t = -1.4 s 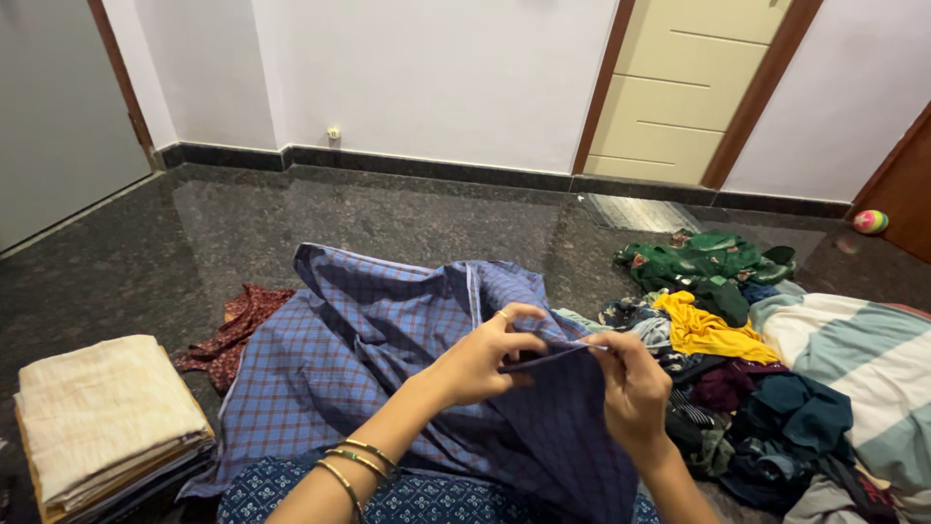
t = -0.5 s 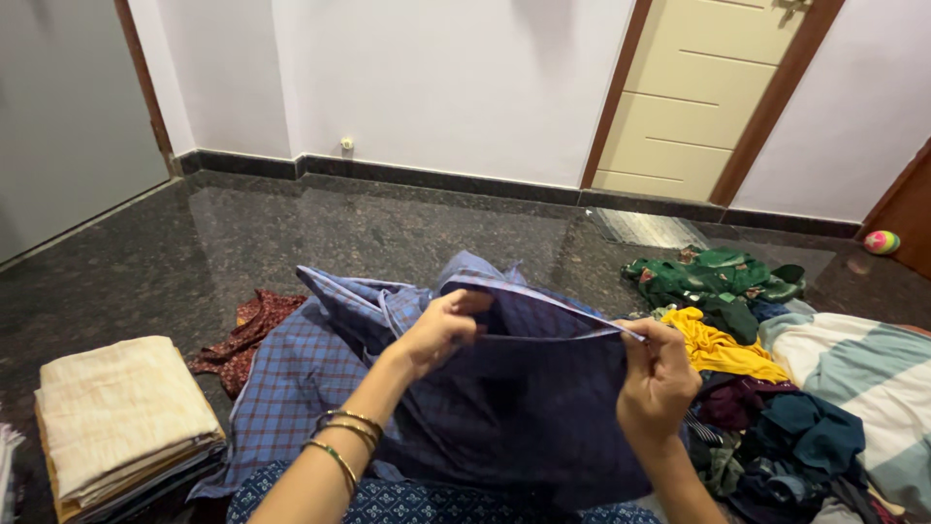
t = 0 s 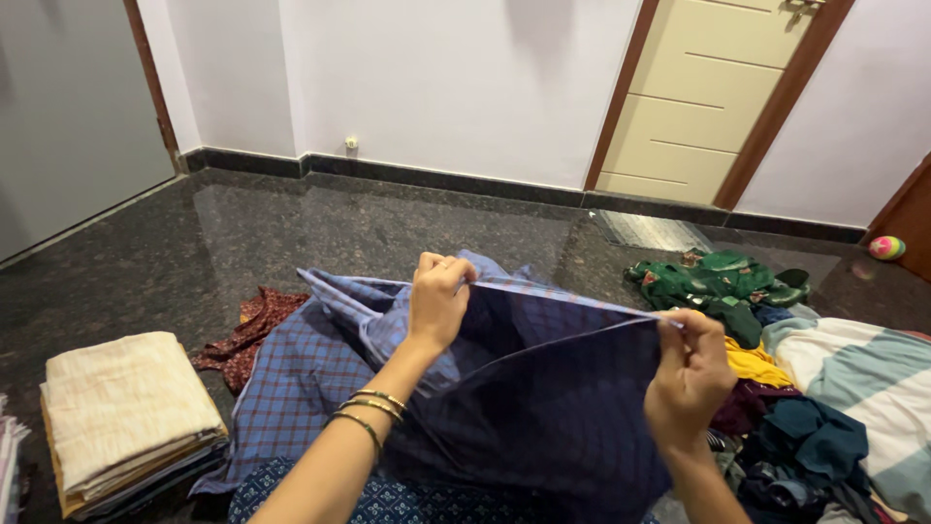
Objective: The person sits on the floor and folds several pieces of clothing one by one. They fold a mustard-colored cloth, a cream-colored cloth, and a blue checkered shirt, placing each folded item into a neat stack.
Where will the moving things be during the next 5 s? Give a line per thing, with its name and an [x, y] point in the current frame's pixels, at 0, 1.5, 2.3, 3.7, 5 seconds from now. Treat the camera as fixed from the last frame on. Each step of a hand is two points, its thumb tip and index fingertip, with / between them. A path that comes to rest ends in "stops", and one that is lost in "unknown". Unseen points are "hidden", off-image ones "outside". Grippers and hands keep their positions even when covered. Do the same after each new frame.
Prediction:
blue checkered cloth: [465, 386] [468, 386] [465, 367] [465, 241] [426, 340]
left hand: [470, 284]/[473, 276] [468, 343]/[474, 311] [451, 259]/[448, 264] [443, 134]/[474, 117] [358, 257]/[353, 247]
right hand: [665, 319]/[671, 318] [704, 265]/[705, 270] [690, 304]/[681, 302] [786, 97]/[772, 103] [590, 254]/[627, 257]

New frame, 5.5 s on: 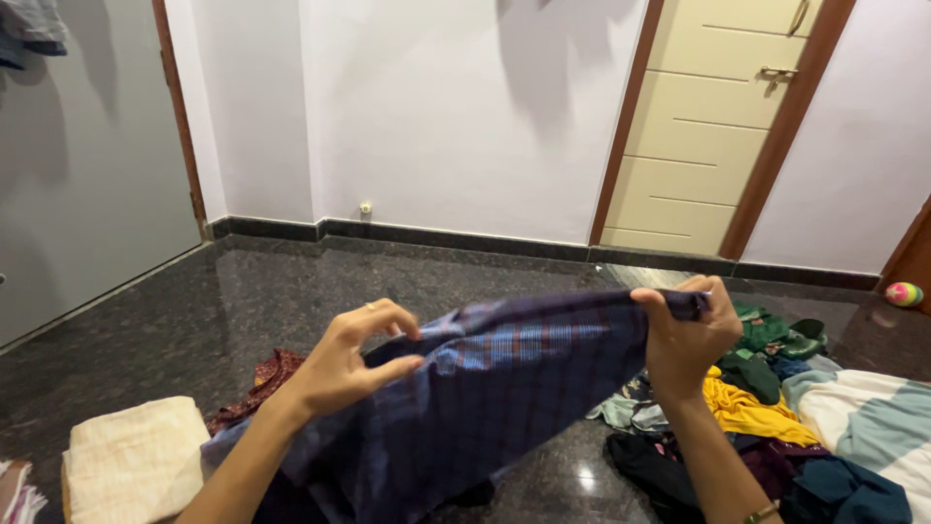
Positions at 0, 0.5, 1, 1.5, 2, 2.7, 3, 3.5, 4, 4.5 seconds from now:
blue checkered cloth: [436, 400] [449, 402] [454, 375] [454, 396] [449, 377] [446, 406] [429, 429] [420, 394] [394, 405] [432, 385]
left hand: [416, 360]/[411, 337] [475, 316]/[456, 302] [405, 291]/[425, 296] [457, 351]/[448, 348] [416, 296]/[400, 292] [464, 300]/[461, 297] [491, 315]/[486, 302] [485, 370]/[484, 376] [506, 325]/[483, 308] [277, 275]/[290, 279]
right hand: [636, 281]/[679, 309] [646, 276]/[684, 310] [638, 266]/[675, 295] [646, 268]/[678, 298] [647, 269]/[676, 297] [540, 294]/[552, 265] [500, 320]/[495, 309] [595, 287]/[589, 272] [539, 327]/[534, 307] [648, 277]/[656, 269]

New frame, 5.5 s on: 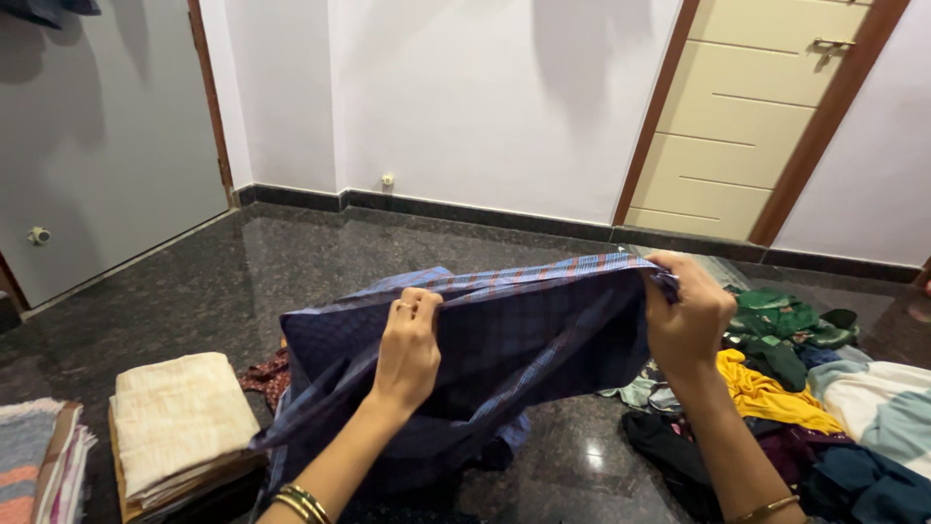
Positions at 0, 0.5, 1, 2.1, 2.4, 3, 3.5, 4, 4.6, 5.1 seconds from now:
blue checkered cloth: [458, 371] [453, 376] [464, 370] [470, 397] [487, 376] [494, 402] [501, 397] [493, 387] [477, 384] [479, 365]
left hand: [432, 324]/[443, 309] [425, 312]/[427, 305] [409, 289]/[399, 286] [396, 287]/[391, 279] [463, 253]/[464, 257] [492, 340]/[502, 322] [485, 342]/[499, 327] [470, 375]/[474, 365] [412, 293]/[405, 286] [392, 254]/[396, 239]
right hand: [645, 266]/[655, 255] [652, 271]/[660, 258] [673, 279]/[690, 273] [668, 359]/[668, 346] [643, 278]/[663, 248] [595, 286]/[595, 274] [606, 269]/[611, 261] [616, 261]/[625, 262] [615, 276]/[619, 269] [612, 316]/[616, 316]

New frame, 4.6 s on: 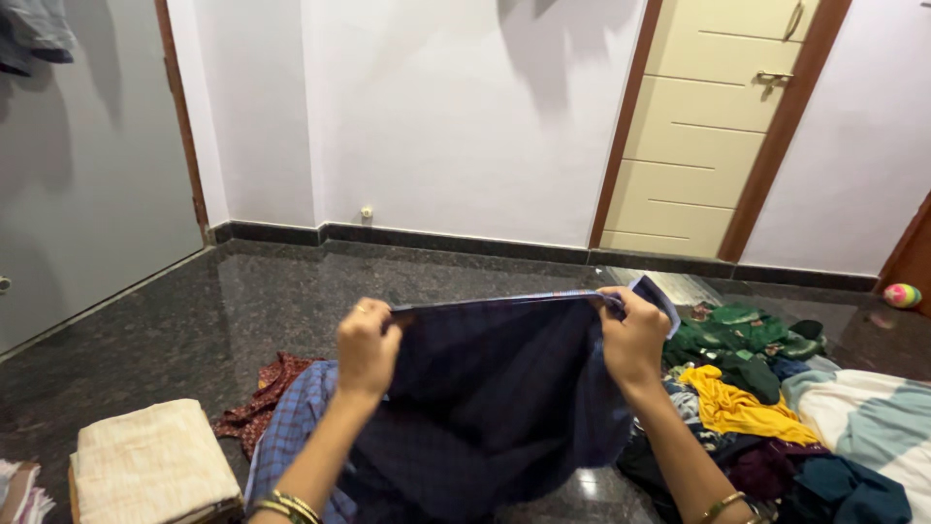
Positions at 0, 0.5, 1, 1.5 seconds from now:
blue checkered cloth: [465, 408] [467, 389] [467, 386] [468, 403]
left hand: [396, 318]/[389, 311] [375, 279]/[379, 264] [444, 271]/[446, 269] [450, 339]/[436, 317]
right hand: [598, 293]/[602, 286] [597, 333]/[600, 333] [577, 318]/[580, 284] [541, 322]/[535, 310]

